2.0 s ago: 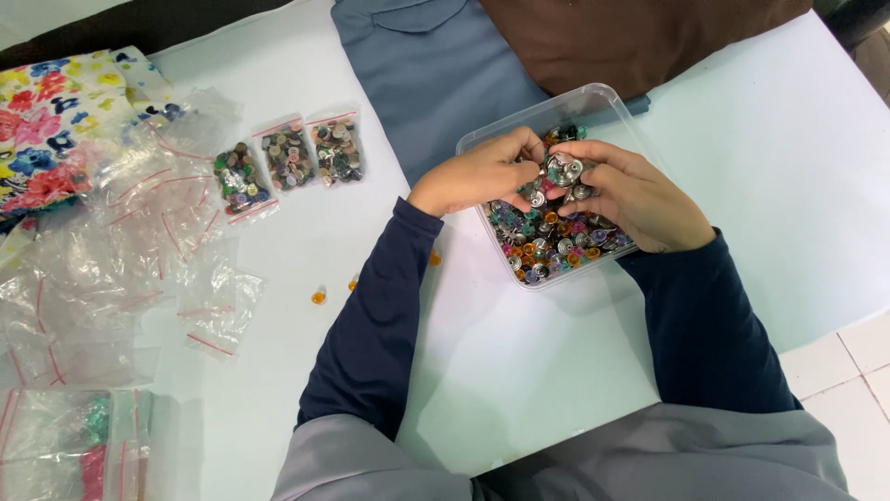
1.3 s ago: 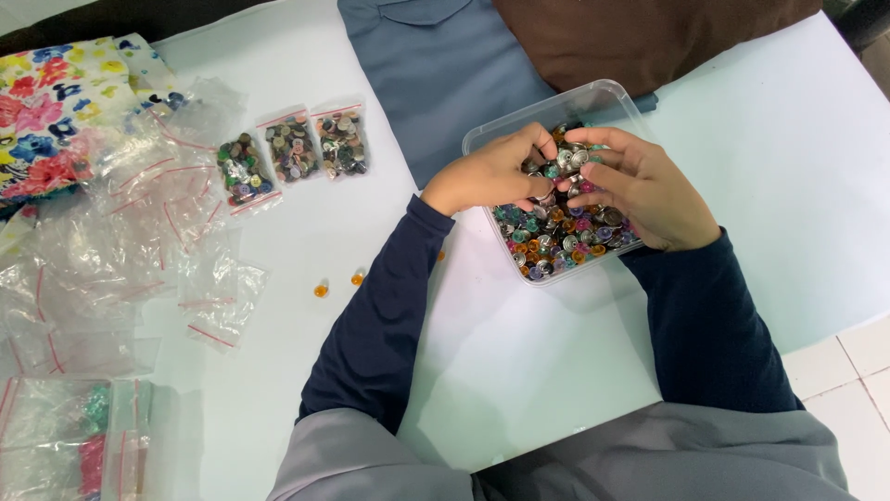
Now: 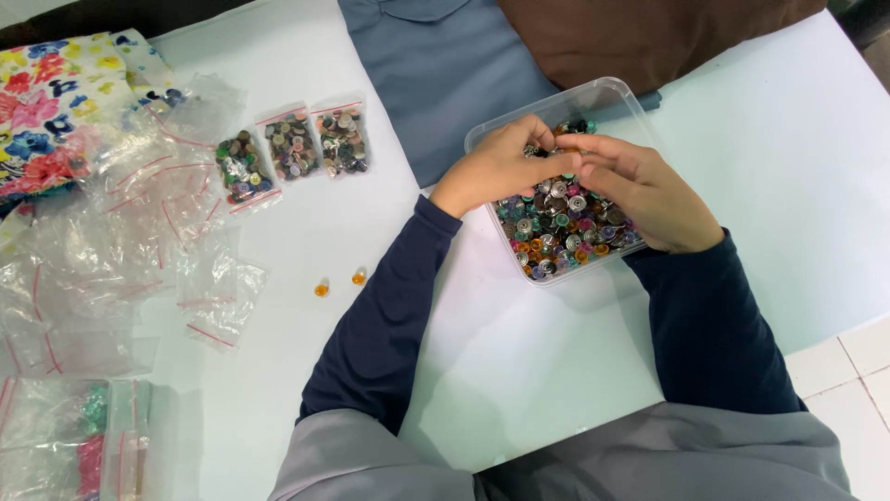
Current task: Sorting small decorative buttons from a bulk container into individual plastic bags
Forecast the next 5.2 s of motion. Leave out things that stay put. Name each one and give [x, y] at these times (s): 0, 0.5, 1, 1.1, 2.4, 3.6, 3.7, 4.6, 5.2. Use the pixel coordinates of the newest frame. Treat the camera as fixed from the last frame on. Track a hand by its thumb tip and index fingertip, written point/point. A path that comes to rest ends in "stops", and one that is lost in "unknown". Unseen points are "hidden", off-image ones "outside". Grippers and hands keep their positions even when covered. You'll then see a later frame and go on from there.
pair of orange buttons: hidden hidden hidden hidden hidden [347, 265] [333, 288] [306, 304] [316, 296]
left hand: [575, 160]/[553, 151] [562, 148]/[551, 157] [552, 142]/[548, 157] [555, 136]/[551, 152] [555, 144]/[549, 164] [360, 274]/[349, 255] [335, 292]/[320, 283] [332, 330]/[303, 278] [330, 308]/[324, 292]
right hand: [581, 172]/[551, 138] [583, 178]/[552, 134] [588, 173]/[564, 130] [589, 171]/[566, 147] [554, 209]/[551, 197] [422, 289]/[423, 281] [375, 325]/[376, 317] [366, 298]/[333, 286] [364, 295]/[356, 286]

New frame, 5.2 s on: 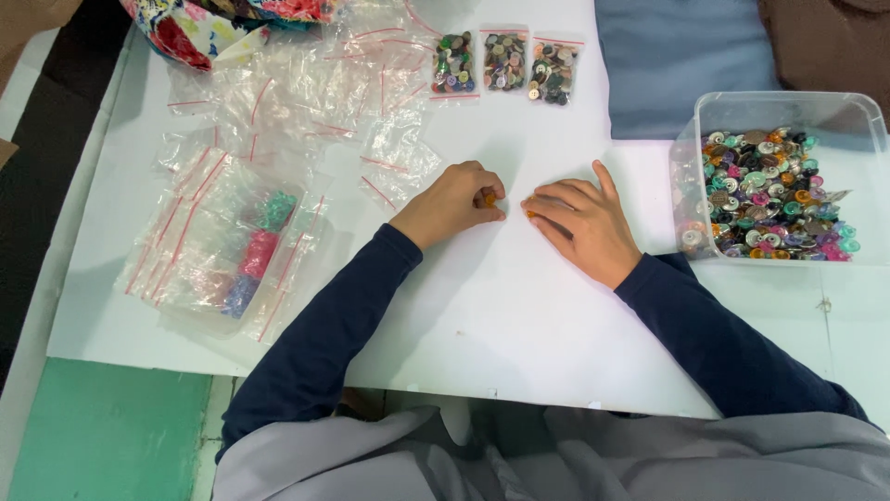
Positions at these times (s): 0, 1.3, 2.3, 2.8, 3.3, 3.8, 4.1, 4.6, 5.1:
left hand: [499, 216]/[497, 200] [502, 212]/[505, 204] [653, 157]/[669, 122] [711, 231]/[708, 186] [677, 230]/[700, 179] [741, 152]/[751, 144] [736, 189]/[810, 111] [675, 240]/[686, 213] [685, 225]/[699, 216]
right hand: [533, 217]/[529, 206] [539, 215]/[531, 205] [720, 167]/[730, 131] [684, 242]/[709, 176] [689, 233]/[711, 192] [751, 177]/[751, 166] [770, 157]/[787, 126] [720, 241]/[732, 210] [723, 230]/[717, 211]

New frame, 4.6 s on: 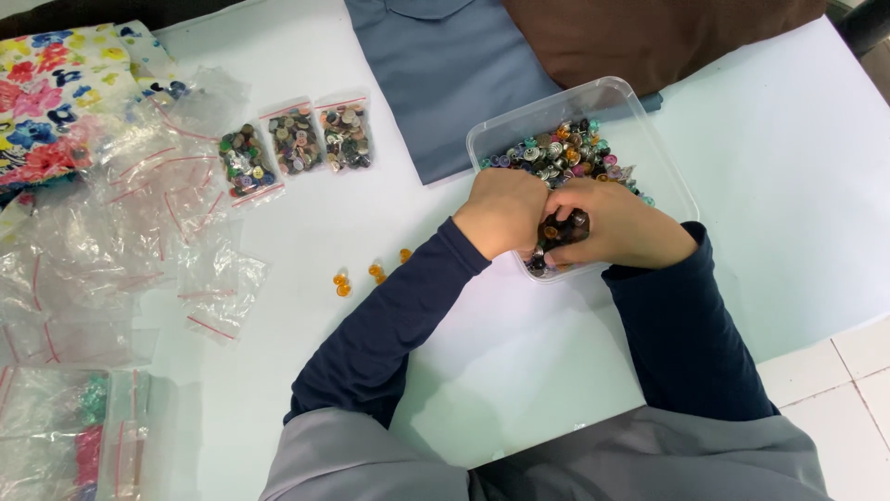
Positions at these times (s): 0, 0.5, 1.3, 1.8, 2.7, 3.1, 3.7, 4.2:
small clear zip bag with red seal: hidden hidden hidden hidden hidden hidden [200, 293] [181, 292]
pair of orange buttons: hidden hidden hidden [564, 163] [372, 267] [296, 308] [285, 311] [285, 311]
left hand: [526, 253]/[526, 224] [525, 239]/[534, 227] [540, 161]/[557, 156] [539, 156]/[545, 148] [298, 316]/[289, 306] [305, 308]/[295, 303] [248, 320]/[229, 304] [207, 310]/[205, 304]
right hand: [545, 260]/[548, 223] [550, 243]/[540, 224] [579, 168]/[559, 156] [558, 175]/[564, 145] [339, 331]/[330, 328] [312, 305]/[294, 300] [312, 307]/[297, 294] [314, 290]/[301, 286]

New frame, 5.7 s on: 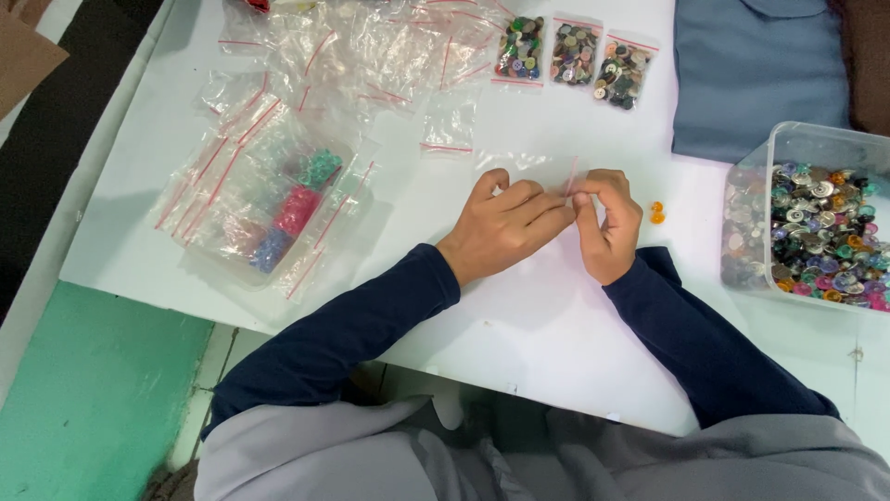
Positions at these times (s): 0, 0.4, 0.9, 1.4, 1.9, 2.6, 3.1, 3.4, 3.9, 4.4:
small clear zip bag with red seal: [535, 178] [551, 181] [521, 205] [470, 135] [488, 190] [513, 218] [517, 217] [518, 215] [511, 207] [511, 212]
left hand: [568, 202]/[562, 216] [563, 192]/[555, 155] [541, 179]/[550, 179] [483, 121]/[484, 120] [509, 158]/[501, 151] [550, 205]/[546, 188] [551, 196]/[539, 180] [551, 196]/[539, 179] [547, 191]/[550, 170] [551, 197]/[554, 180]
right hand: [581, 191]/[570, 193] [585, 185]/[577, 194] [566, 190]/[559, 187] [517, 221]/[504, 201] [562, 186]/[557, 174] [557, 190]/[551, 180] [562, 188]/[556, 180] [560, 184]/[554, 179] [562, 180]/[565, 177] [562, 179]/[560, 183]

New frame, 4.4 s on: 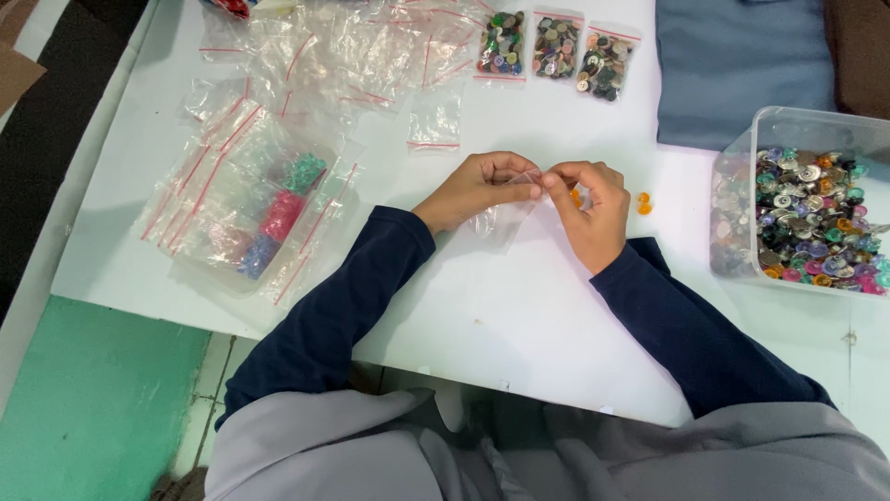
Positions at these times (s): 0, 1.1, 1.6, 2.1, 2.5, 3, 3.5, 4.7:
small clear zip bag with red seal: [501, 209] [522, 192] [497, 149] [518, 183] [553, 219] [536, 153] [542, 162] [549, 156]
pair of orange buttons: hidden [516, 202] [498, 181] [508, 209] [537, 241] [539, 186] [536, 197] hidden
pair of orange buttons: hidden hidden hidden [577, 198] [600, 195] [538, 175] [538, 186] hidden
pair of orange buttons: [574, 198] [574, 198] [574, 198] [574, 198] [574, 198] [574, 198] hidden [550, 179]
left hand: [540, 193]/[543, 175] [526, 149]/[545, 161] [478, 105]/[511, 107] [524, 138]/[542, 146] [572, 191]/[589, 193] [516, 106]/[552, 109] [528, 114]/[567, 124] [532, 109]/[568, 120]
right hand: [549, 174]/[548, 178] [549, 180]/[545, 165] [536, 196]/[528, 189] [578, 205]/[584, 195] [596, 199]/[601, 187] [603, 192]/[604, 171] [577, 204]/[571, 198] [617, 192]/[618, 173]

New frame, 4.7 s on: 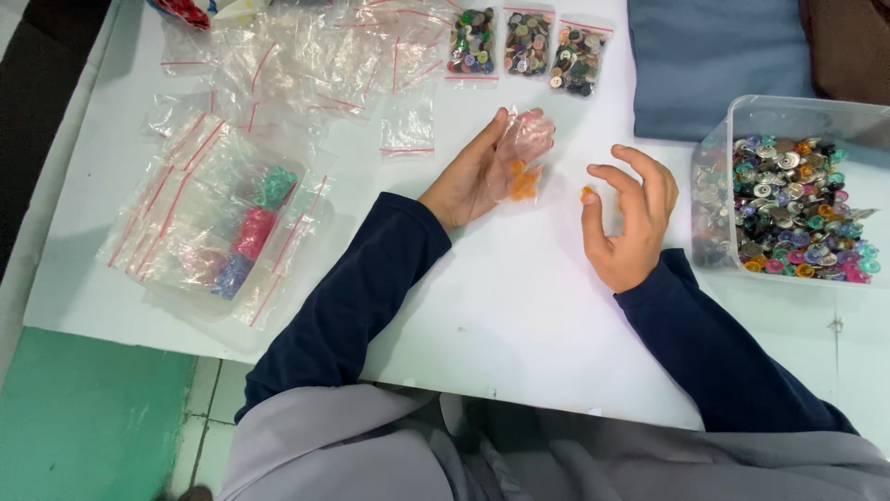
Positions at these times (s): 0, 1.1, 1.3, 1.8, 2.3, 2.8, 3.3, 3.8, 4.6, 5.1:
small clear zip bag with red seal: [523, 156] [547, 199] [557, 220] [556, 186] [544, 165] [547, 170] [556, 215] [562, 219] [554, 175] [601, 149]
pair of orange buttons: [585, 195] [617, 194] [598, 195] hidden hidden hidden hidden hidden hidden hidden
left hand: [502, 108]/[540, 118] [557, 178]/[585, 168] [576, 200]/[598, 191] [546, 142]/[581, 151] [520, 118]/[556, 126] [531, 120]/[564, 135] [582, 189]/[601, 186] [586, 196]/[608, 190] [535, 121]/[556, 149] [543, 137]/[577, 151]
right hand: [592, 190]/[591, 171] [611, 195]/[621, 192] [595, 201]/[603, 198] [629, 201]/[605, 190] [616, 209]/[614, 179] [604, 178]/[610, 171] [588, 209]/[612, 203] [611, 201]/[641, 183] [581, 198]/[591, 162] [599, 174]/[597, 182]

